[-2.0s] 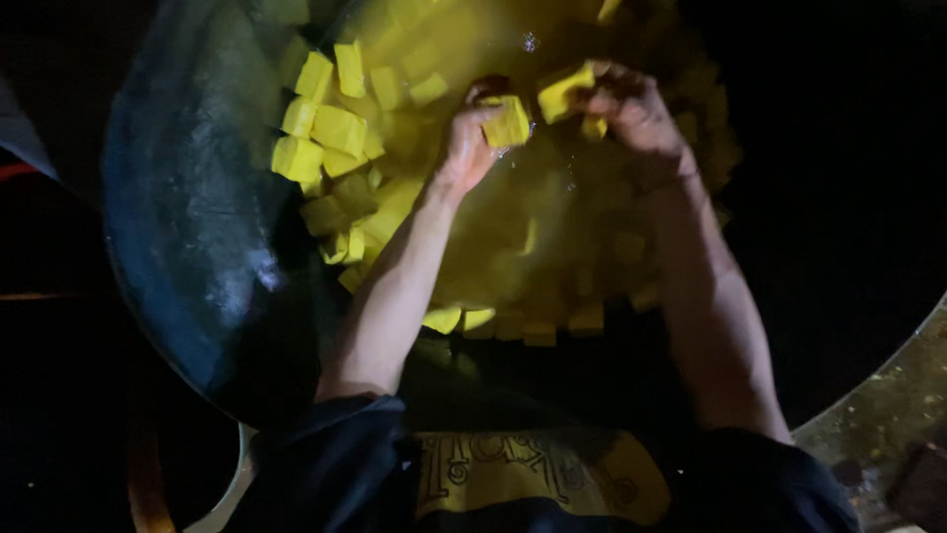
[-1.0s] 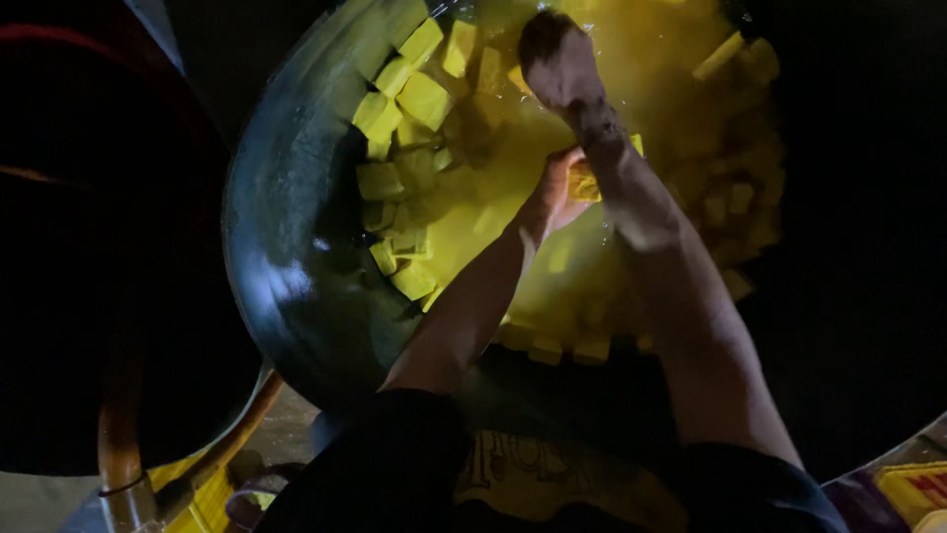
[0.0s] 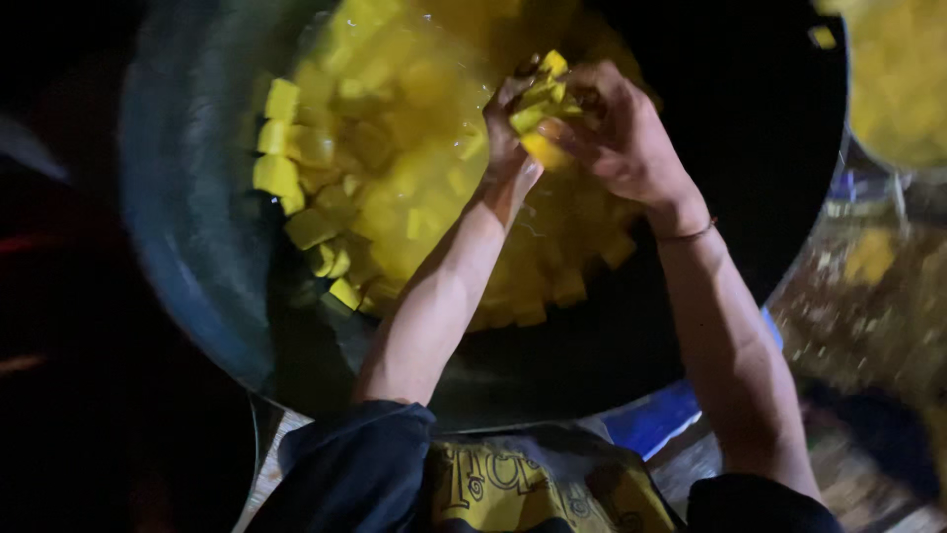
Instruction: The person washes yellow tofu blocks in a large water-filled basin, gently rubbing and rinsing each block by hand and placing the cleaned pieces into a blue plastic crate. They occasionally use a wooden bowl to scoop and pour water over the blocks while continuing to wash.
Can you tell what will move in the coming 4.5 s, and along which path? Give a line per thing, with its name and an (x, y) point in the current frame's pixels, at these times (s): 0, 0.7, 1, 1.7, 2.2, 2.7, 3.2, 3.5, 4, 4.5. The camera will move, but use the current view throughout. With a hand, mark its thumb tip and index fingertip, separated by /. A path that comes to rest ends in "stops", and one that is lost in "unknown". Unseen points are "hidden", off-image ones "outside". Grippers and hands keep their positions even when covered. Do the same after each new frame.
stack of yellow tofu blocks: (545, 111) (683, 321) hidden hidden hidden hidden hidden hidden hidden hidden
stack of yellow tofu blocks: hidden hidden hidden hidden hidden (448, 179) (465, 123) (476, 157) (495, 178) (588, 162)
left hand: (517, 73)/(541, 53) (744, 302)/(780, 252) (710, 302)/(737, 260) (463, 322)/(462, 308) (492, 251)/(500, 232) (465, 185)/(467, 165) (446, 101)/(465, 88) (454, 119)/(476, 98) (467, 139)/(489, 125) (579, 100)/(597, 90)
right hand: (555, 130)/(571, 79) (697, 314)/(685, 297) (623, 262)/(630, 257) (543, 249)/(543, 227) (546, 223)/(550, 214) (468, 139)/(472, 136) (488, 133)/(484, 105) (440, 119)/(406, 99) (414, 131)/(391, 102) (590, 190)/(629, 116)

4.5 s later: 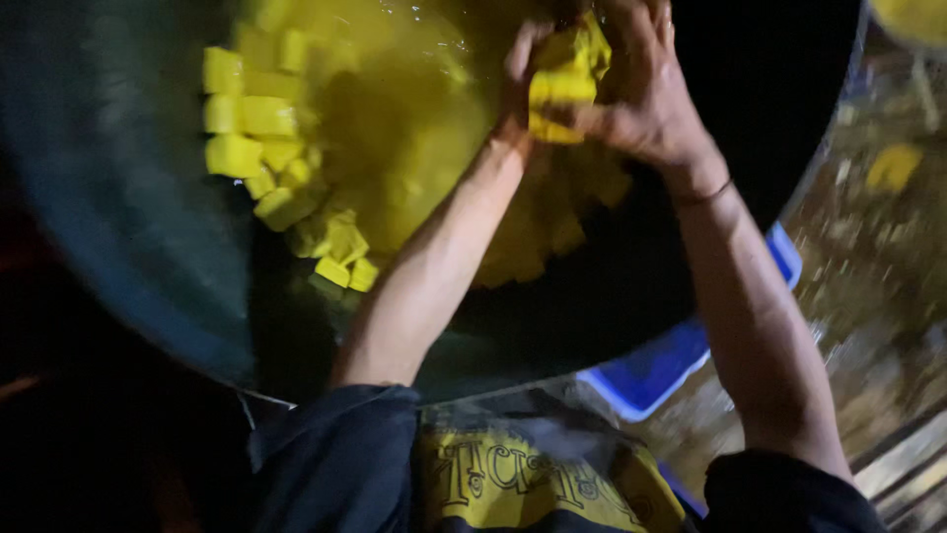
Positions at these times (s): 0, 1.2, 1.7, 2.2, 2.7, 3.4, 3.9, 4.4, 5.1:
orange-brown water scoop bowl: hidden hidden (25, 389) (59, 334) outside (45, 493) (138, 388) (143, 423) (255, 517)
left hand: (547, 15)/(568, 2) (660, 272)/(671, 248) (16, 324)/outside outside outside outside outside unknown
right hand: (569, 117)/(598, 18) (682, 232)/(696, 222) (658, 263)/(677, 249) (598, 345)/(616, 327) outside/(392, 511) (101, 488)/(75, 459) (162, 421)/(138, 400) (183, 435)/(187, 434) outside

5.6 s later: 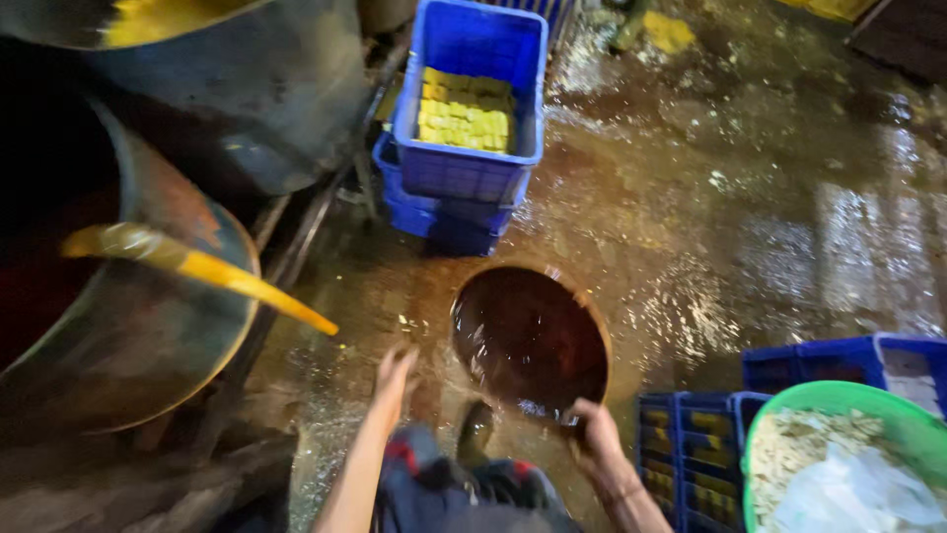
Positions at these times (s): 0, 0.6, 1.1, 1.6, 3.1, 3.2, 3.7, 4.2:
orange-brown water scoop bowl: (530, 343) (613, 213) (612, 172) (606, 140) hidden hidden hidden hidden
left hand: (412, 353)/(406, 341) (515, 123)/(531, 127) (489, 138)/(502, 144) (468, 134)/(490, 137) unknown
right hand: (572, 408)/(577, 409) (645, 262)/(651, 255) (654, 172)/(662, 165) (645, 118)/(655, 123) outside outside (510, 187)/(526, 209) outside

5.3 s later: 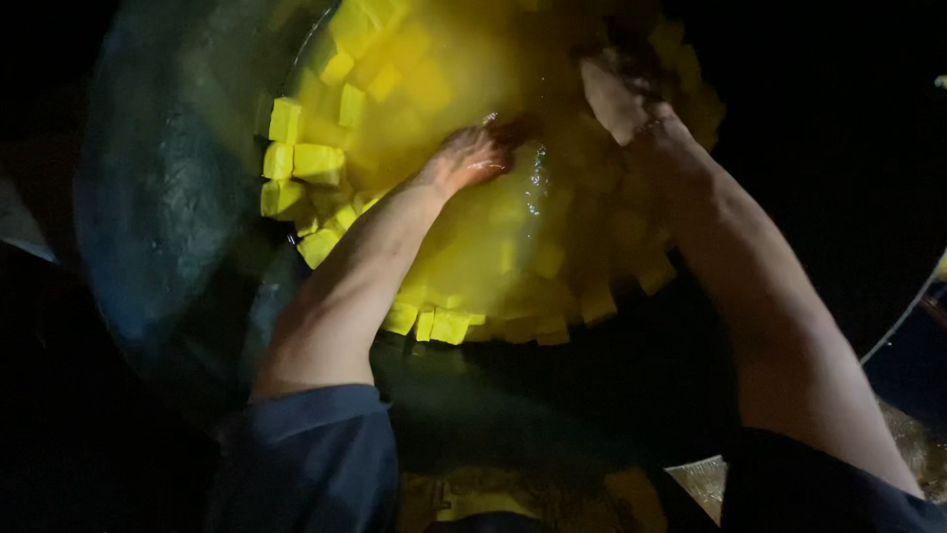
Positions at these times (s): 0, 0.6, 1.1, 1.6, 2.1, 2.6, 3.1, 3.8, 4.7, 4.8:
stack of yellow tofu blocks: hidden (505, 132) (483, 147) (445, 133) (497, 112) (742, 297) (592, 378) hidden hidden hidden
left hand: (524, 159)/(531, 128) (461, 94)/(485, 79) (453, 122)/(484, 107) (406, 106)/(435, 83) (459, 84)/(490, 60) (739, 223)/(761, 226) (679, 291)/(657, 293) (502, 315)/(515, 289) (477, 147)/(482, 115) (485, 143)/(481, 113)
right hand: (577, 63)/(598, 54) (547, 88)/(521, 104) (536, 116)/(536, 108) (507, 84)/(516, 65) (520, 133)/(519, 105) (728, 369)/(821, 303) (590, 361)/(586, 350) (616, 332)/(633, 294) (559, 175)/(577, 145) (567, 171)/(579, 141)

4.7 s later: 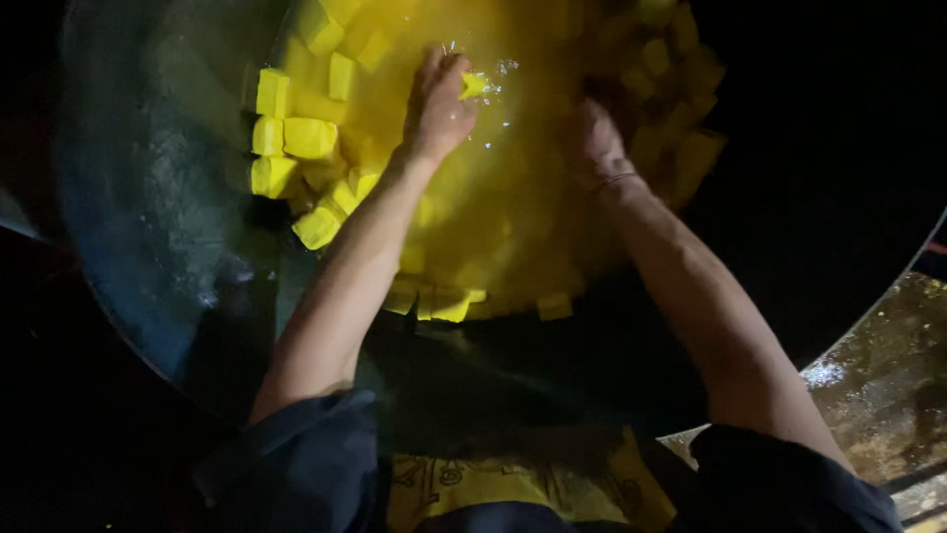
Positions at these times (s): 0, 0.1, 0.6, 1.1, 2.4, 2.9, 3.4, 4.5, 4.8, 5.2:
stack of yellow tofu blocks: (471, 86) (462, 75) (492, 94) (486, 86) (692, 187) (619, 377) (592, 368) hidden hidden hidden
left hand: (466, 101)/(469, 65) (474, 92)/(467, 60) (465, 53)/(484, 45) (439, 59)/(470, 39) (701, 94)/(736, 89) (731, 378)/(747, 316) (596, 247)/(596, 212) (445, 172)/(422, 127) (443, 169)/(426, 125) (432, 93)/(440, 84)
right hand: (552, 129)/(570, 96) (561, 120)/(572, 89) (511, 58)/(501, 44) (543, 7)/outside unknown

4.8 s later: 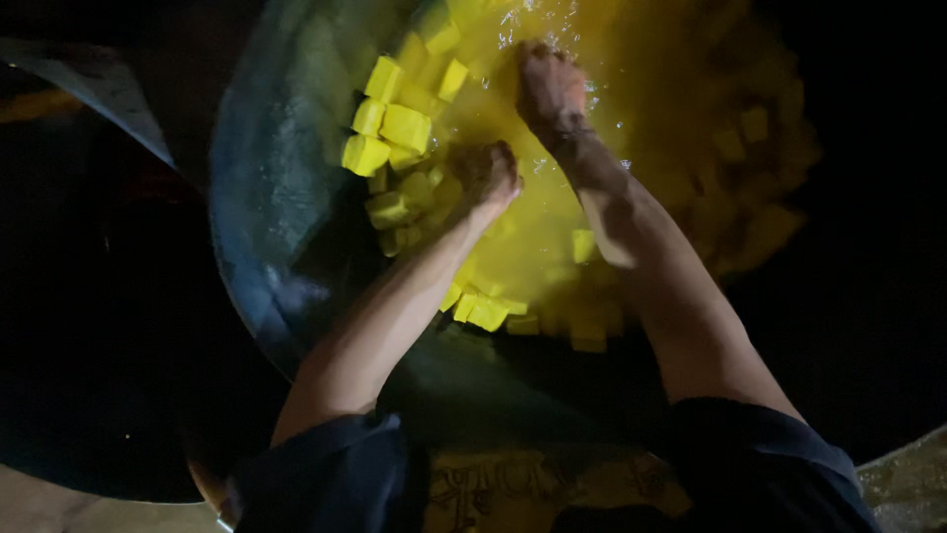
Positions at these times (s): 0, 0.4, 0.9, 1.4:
stack of yellow tofu blocks: hidden (520, 142) (575, 115) (476, 75)
left hand: (512, 183)/(506, 137) (525, 107)/(533, 100) (572, 98)/(588, 78) (428, 43)/(468, 26)
right hand: (516, 65)/(515, 32) (595, 126)/(586, 93) (590, 100)/(590, 79) (585, 202)/(595, 182)

